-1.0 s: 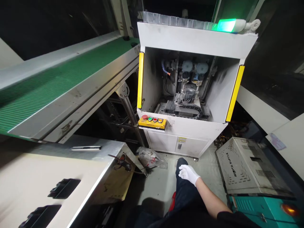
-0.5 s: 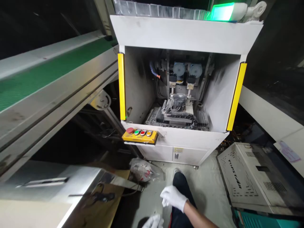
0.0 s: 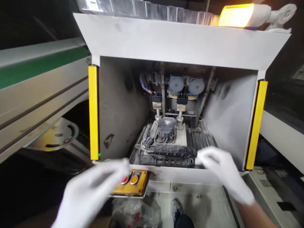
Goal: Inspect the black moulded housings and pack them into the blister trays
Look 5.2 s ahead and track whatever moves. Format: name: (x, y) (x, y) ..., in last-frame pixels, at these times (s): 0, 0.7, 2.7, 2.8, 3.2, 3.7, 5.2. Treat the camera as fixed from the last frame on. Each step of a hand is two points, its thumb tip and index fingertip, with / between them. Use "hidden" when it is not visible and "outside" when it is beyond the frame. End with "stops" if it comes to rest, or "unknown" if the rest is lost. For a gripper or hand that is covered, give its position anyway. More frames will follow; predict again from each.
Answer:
black moulded housing: (156, 99) (156, 92) hidden hidden hidden hidden hidden
black moulded housing: (182, 100) (181, 93) hidden hidden hidden hidden hidden
black moulded housing: hidden hidden hidden hidden hidden outside (185, 93)
right hand: (196, 159)/(196, 161) (173, 102)/(174, 100) unknown

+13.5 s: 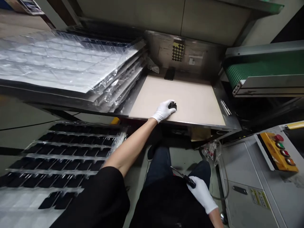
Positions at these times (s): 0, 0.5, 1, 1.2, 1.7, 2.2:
black moulded housing: (172, 106) (153, 163) (154, 159) (156, 160) (150, 166) (151, 161)
black air blow gun: (189, 181) (199, 177) (193, 178) (189, 171) (190, 171) (188, 174)
left hand: (175, 111)/(175, 103) (159, 164)/(153, 161) (157, 163)/(154, 156) (155, 164)/(156, 156) (149, 172)/(154, 163) (151, 165)/(152, 155)
right hand: (188, 184)/(186, 185) (195, 179)/(201, 184) (189, 180)/(198, 190) (186, 176)/(193, 184) stops

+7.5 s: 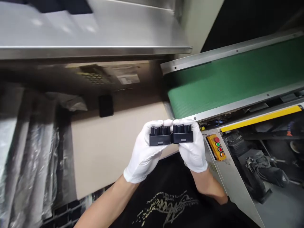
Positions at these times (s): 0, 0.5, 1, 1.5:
black moulded housing: (160, 136) (139, 146) (145, 138) (146, 132)
black moulded housing: (182, 134) (163, 141) (159, 134) (157, 129)
left hand: (171, 142)/(161, 124) (149, 150)/(139, 132) (155, 137)/(148, 118) (155, 138)/(148, 120)
right hand: (178, 140)/(183, 125) (156, 149)/(161, 129) (156, 136)/(157, 111) (158, 136)/(153, 113)

